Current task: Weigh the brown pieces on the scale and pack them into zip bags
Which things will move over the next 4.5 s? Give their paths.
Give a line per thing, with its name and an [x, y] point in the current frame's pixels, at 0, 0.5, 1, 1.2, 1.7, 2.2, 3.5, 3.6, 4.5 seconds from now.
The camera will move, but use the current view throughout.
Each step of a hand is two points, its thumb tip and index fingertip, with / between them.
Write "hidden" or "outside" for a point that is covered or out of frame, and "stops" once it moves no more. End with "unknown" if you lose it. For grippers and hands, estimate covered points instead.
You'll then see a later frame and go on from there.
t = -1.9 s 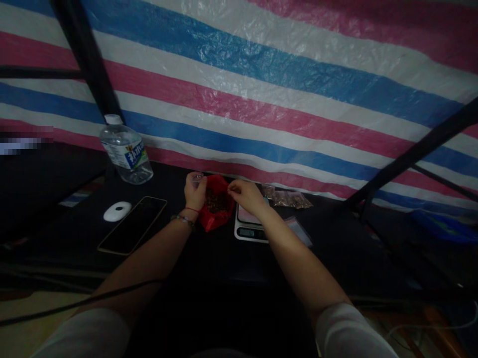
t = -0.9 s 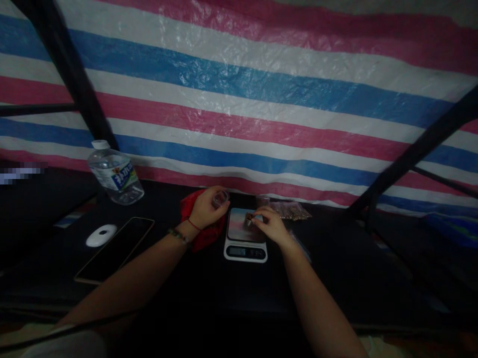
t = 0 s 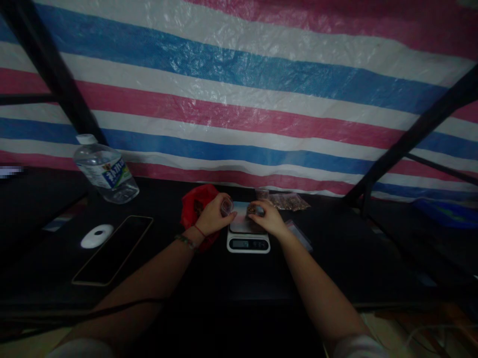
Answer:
small clear zip bag: [227, 208] [235, 214] [235, 215] [232, 213] [229, 210] [241, 216] stops
left hand: [235, 214]/[231, 201] [244, 227]/[239, 210] [244, 225]/[240, 212] [243, 220]/[236, 210] [240, 215]/[232, 195] [247, 226]/[244, 199] [242, 213]/[242, 214] [241, 212]/[241, 212] [238, 209]/[237, 210]

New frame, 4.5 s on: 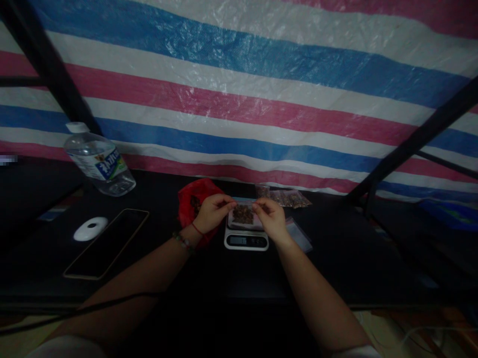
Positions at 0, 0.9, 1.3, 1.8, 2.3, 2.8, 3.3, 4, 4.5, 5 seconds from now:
small clear zip bag: [243, 212] [241, 222] [241, 219] [240, 216] [240, 222] [242, 222] [240, 212] [289, 187] [280, 196] [283, 197]
left hand: [236, 204]/[235, 206] [241, 214]/[241, 215] [241, 213]/[240, 213] [238, 207]/[237, 207] [241, 210]/[237, 213] [239, 208]/[237, 211] [235, 202]/[234, 202] [213, 213]/[206, 219] [205, 206]/[214, 208] [220, 214]/[217, 203]
right hand: [253, 205]/[253, 207] [244, 214]/[243, 218] [245, 213]/[246, 216] [244, 212]/[241, 209] [246, 211]/[246, 216] [248, 211]/[249, 215] [239, 217]/[238, 209] [297, 186]/[294, 186] [285, 193]/[282, 191] [248, 215]/[246, 199]

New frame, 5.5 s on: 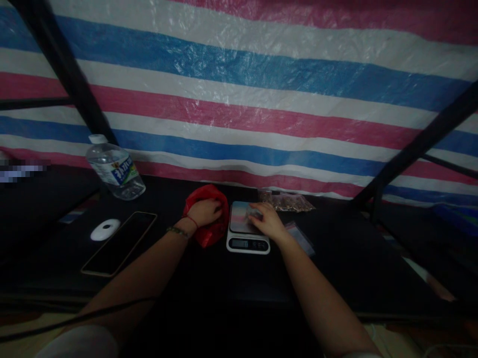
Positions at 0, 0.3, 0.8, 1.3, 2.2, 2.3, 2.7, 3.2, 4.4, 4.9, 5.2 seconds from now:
small clear cup: [252, 215] [255, 211] [249, 203] [244, 204] [219, 219] [220, 217] [221, 219] stops
handful of brown pieces: hidden hidden hidden hidden hidden [208, 202] [207, 201] hidden [219, 210] [217, 209] [219, 215]
left hand: [222, 211]/[219, 211] [220, 202]/[216, 207] [216, 203]/[214, 207] [218, 202]/[217, 208] [220, 196]/[214, 204] [212, 187]/[211, 195] [207, 190]/[208, 195] unknown
right hand: [251, 217]/[249, 206] [253, 215]/[251, 201] [246, 209]/[248, 194] [237, 208]/[243, 193] [217, 228]/[217, 214] [217, 225]/[220, 212] [213, 225]/[217, 214] [216, 223]/[220, 213] stops

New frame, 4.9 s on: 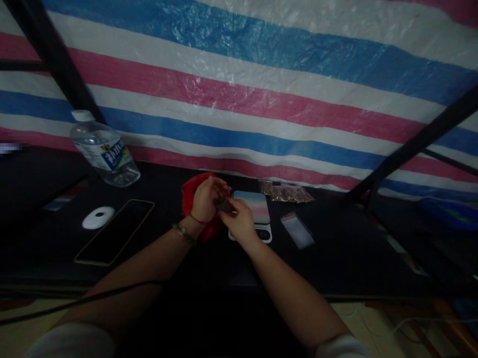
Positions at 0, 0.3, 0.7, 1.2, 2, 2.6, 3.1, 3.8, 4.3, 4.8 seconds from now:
small clear cup: [225, 206] [226, 208] [230, 204] [234, 200] [234, 200] [233, 202] [238, 198] [256, 200] stops
small clear zip bag: [297, 231] [297, 231] [297, 231] [297, 231] [297, 231] [297, 231] [297, 231] [297, 231] [292, 222] [292, 223]
left hand: [213, 176]/[223, 185] [221, 185]/[230, 190] [209, 175]/[225, 179] [212, 198]/[211, 203] [218, 197]/[220, 196] [228, 196]/[232, 194] [222, 189]/[225, 187] [217, 203]/[222, 202] [226, 211]/[225, 213] [220, 217]/[225, 219]
right hand: [220, 212]/[221, 200] [219, 212]/[220, 202] [222, 209]/[225, 197] [228, 205]/[233, 194] [229, 206]/[233, 194] [227, 208]/[231, 196] [230, 204]/[235, 192] [252, 205]/[255, 195] [287, 221]/[289, 216] [291, 233]/[290, 234]

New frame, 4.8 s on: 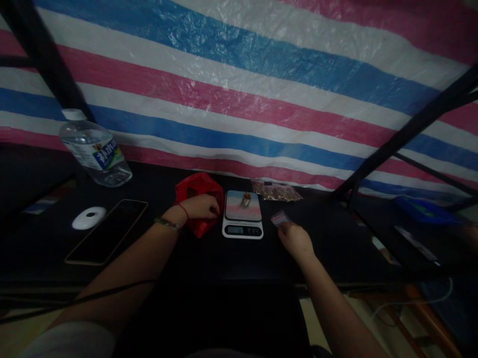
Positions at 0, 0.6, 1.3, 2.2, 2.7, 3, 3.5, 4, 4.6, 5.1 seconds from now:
small clear zip bag: [282, 220] [292, 211] [238, 209] [236, 209] [234, 210] [236, 207] [234, 209] [230, 208] [231, 211] [229, 201]
left hand: [214, 216]/[219, 217] [213, 203]/[215, 204] [232, 216]/[228, 220] [233, 203]/[233, 206] [231, 208]/[226, 214] [231, 209]/[225, 215] [232, 210]/[226, 216] [230, 220]/[237, 195] [234, 224]/[239, 202] [232, 211]/[232, 193]
right hand: [281, 229]/[280, 231] [297, 210]/[292, 211] [239, 202]/[237, 207] [232, 208]/[229, 200] [235, 209]/[235, 217] [240, 207]/[240, 215] [234, 210]/[226, 206] [232, 212]/[228, 204] [232, 212]/[227, 208] [261, 183]/[257, 177]

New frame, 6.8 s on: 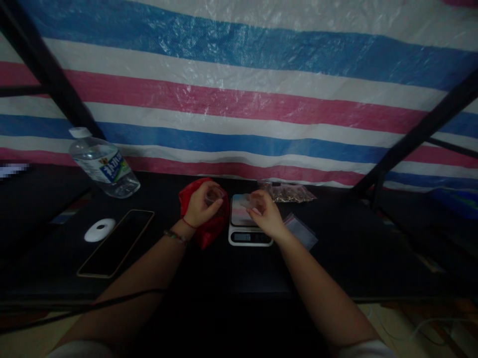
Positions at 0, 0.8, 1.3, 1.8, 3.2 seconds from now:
small clear cup: [253, 204] [230, 189] hidden hidden hidden
small clear zip bag: [214, 197] [191, 185] stops
left hand: [222, 200]/[219, 187] [198, 185]/[195, 178] [197, 184]/[195, 179] [192, 183]/[189, 176] [194, 183]/[191, 177]
right hand: [249, 210]/[248, 192] [241, 193]/[235, 182] [228, 186]/[225, 179] [244, 210]/[240, 197] [209, 209]/[203, 210]

